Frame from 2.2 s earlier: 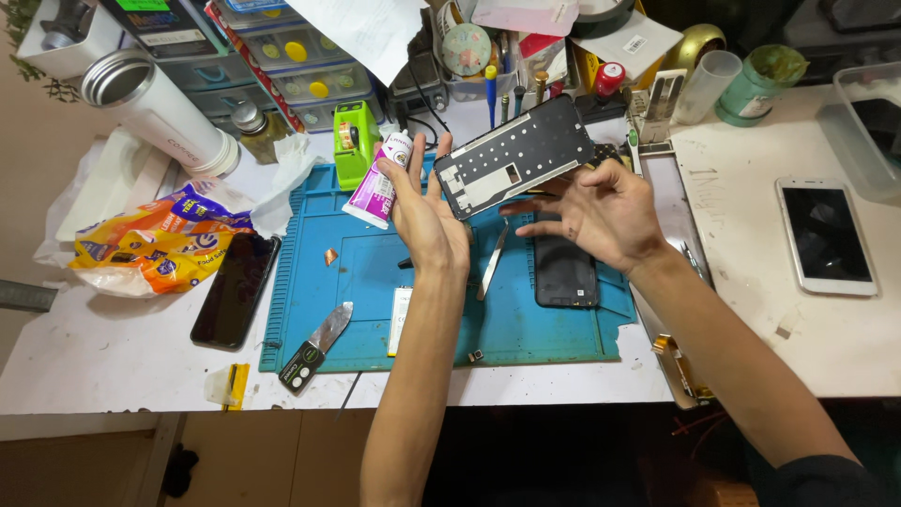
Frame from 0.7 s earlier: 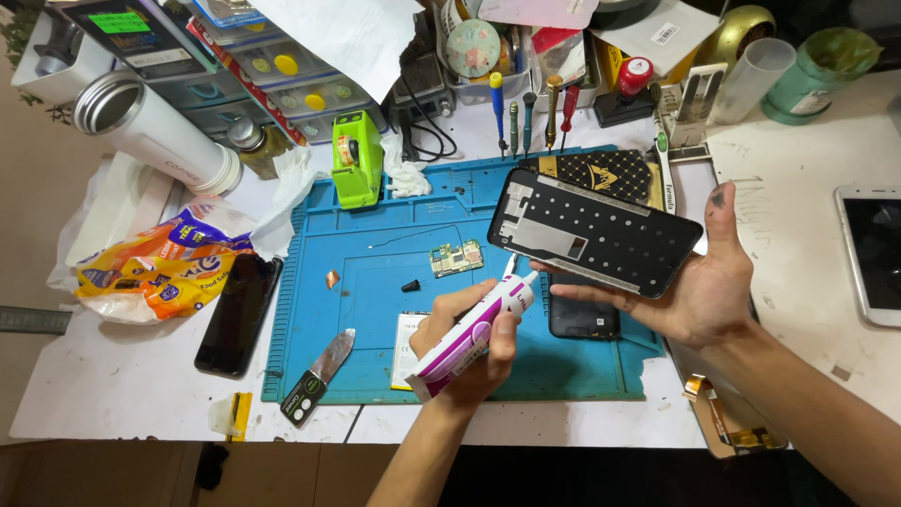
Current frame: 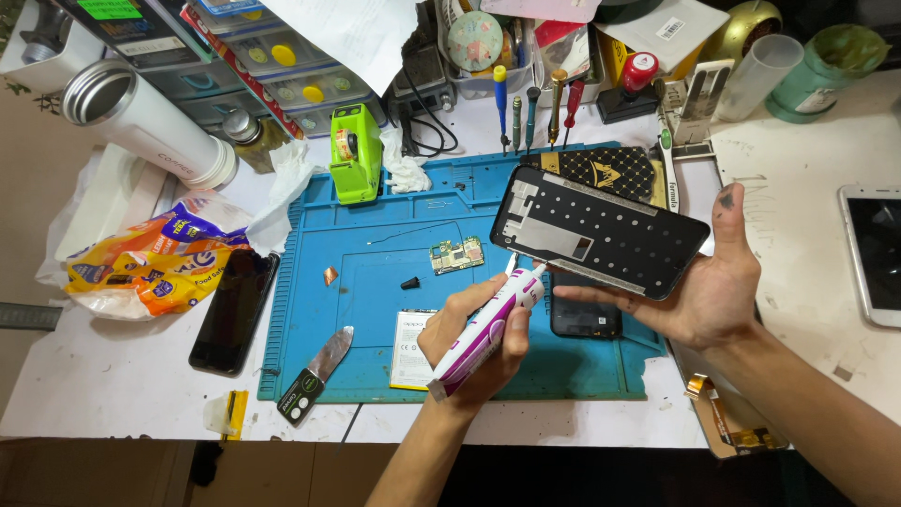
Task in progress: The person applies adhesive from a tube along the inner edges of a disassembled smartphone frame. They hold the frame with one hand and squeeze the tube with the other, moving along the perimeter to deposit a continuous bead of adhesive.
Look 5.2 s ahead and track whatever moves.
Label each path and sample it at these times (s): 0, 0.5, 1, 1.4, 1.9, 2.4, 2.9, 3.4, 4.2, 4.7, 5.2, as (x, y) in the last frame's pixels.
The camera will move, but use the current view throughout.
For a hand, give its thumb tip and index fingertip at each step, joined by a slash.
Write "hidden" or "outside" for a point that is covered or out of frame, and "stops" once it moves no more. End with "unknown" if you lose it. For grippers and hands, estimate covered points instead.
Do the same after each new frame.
white and purple adhesive tube: (487, 332) (488, 332) (488, 334) (493, 335) (498, 335) (498, 335) (499, 336) (507, 338) (513, 340) stops
left hand: (524, 309)/(491, 280) (524, 308)/(494, 279) (522, 307)/(493, 283) (529, 309)/(499, 284) (535, 310)/(505, 283) (531, 310)/(504, 284) (531, 309)/(506, 285) (541, 316)/(515, 287) (546, 316)/(520, 290) (548, 317)/(524, 292) (552, 320)/(526, 295)

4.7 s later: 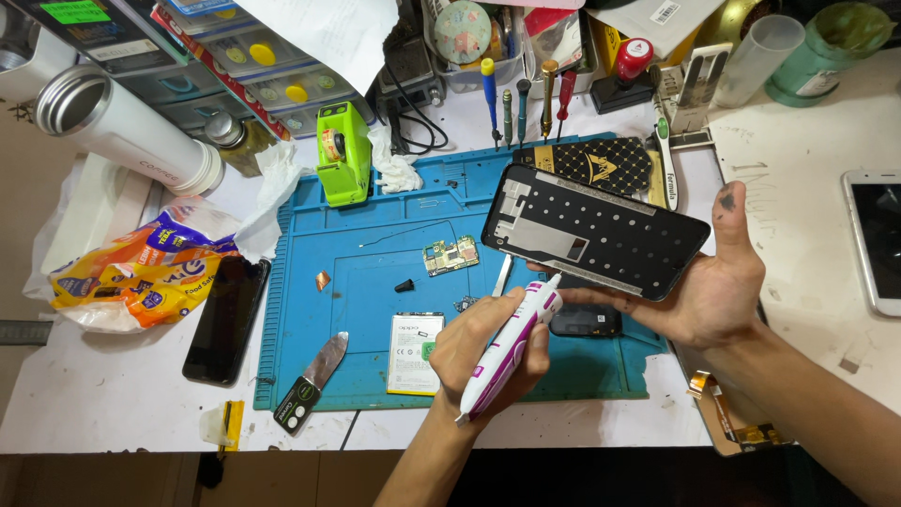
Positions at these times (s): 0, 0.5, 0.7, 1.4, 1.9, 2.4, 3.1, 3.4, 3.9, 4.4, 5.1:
white and purple adhesive tube: (510, 346) (511, 347) (508, 347) (514, 349) (488, 344) (486, 344) (474, 343) (469, 344) (468, 344) (474, 347) (465, 344)
left hand: (541, 322)/(517, 296) (546, 324)/(519, 299) (544, 325)/(516, 297) (549, 327)/(524, 299) (522, 313)/(493, 293) (517, 313)/(490, 292) (502, 312)/(476, 290) (500, 315)/(472, 291) (498, 312)/(475, 292) (503, 314)/(484, 294) (494, 312)/(466, 290)

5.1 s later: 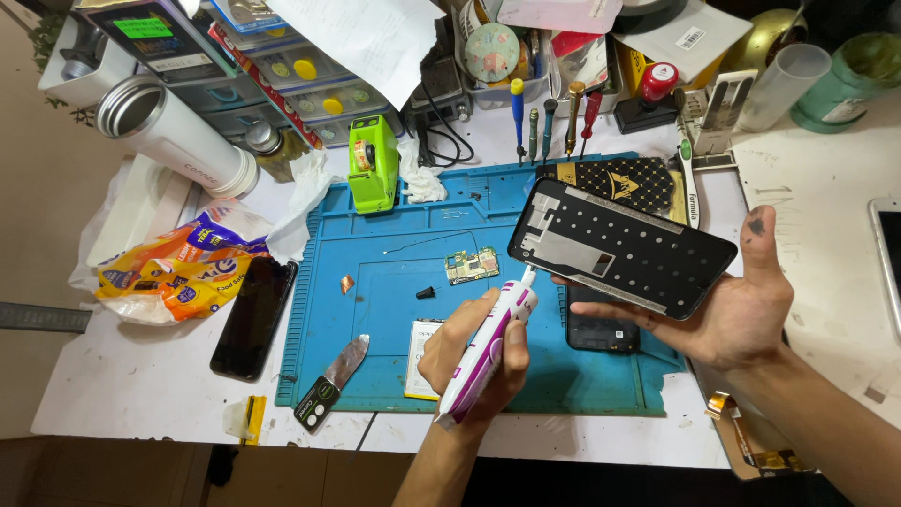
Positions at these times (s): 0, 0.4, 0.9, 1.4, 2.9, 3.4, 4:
white and purple adhesive tube: (487, 351) (487, 355) (487, 356) (488, 358) (472, 354) (478, 355) (465, 355)
left hand: (516, 321)/(490, 298) (514, 323)/(494, 304) (515, 325)/(493, 304) (515, 328)/(495, 307) (501, 322)/(474, 300) (509, 328)/(481, 302) (496, 323)/(468, 301)

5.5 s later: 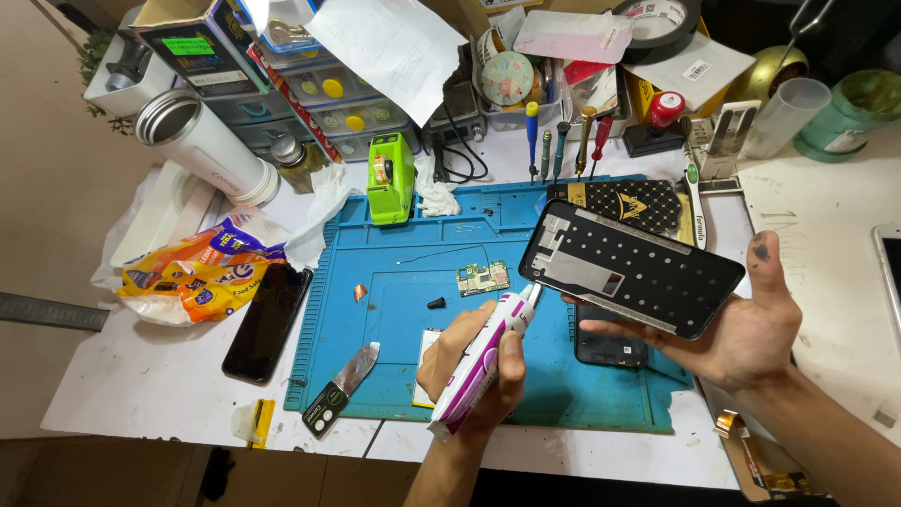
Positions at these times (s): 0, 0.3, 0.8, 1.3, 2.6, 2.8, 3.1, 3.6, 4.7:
white and purple adhesive tube: (481, 362) (486, 360) (478, 362) (474, 361) (468, 359) (468, 358) (471, 361) (483, 364) (627, 416)
black perforated smartphone frame: (631, 269) (632, 269) (630, 271) (630, 270) (629, 274) (632, 271) (633, 270) (633, 271) (612, 282)
left hand: (510, 333)/(485, 312) (516, 332)/(493, 313) (506, 330)/(484, 313) (502, 330)/(479, 308) (496, 328)/(470, 309) (496, 328)/(472, 308) (501, 332)/(477, 310) (512, 337)/(487, 313) (663, 404)/(638, 366)
right hand: (772, 234)/(624, 219) (772, 235)/(621, 221) (770, 234)/(621, 225) (771, 235)/(621, 223) (764, 236)/(618, 229) (770, 238)/(626, 223) (772, 237)/(625, 225) (771, 236)/(624, 225) (748, 254)/(630, 265)

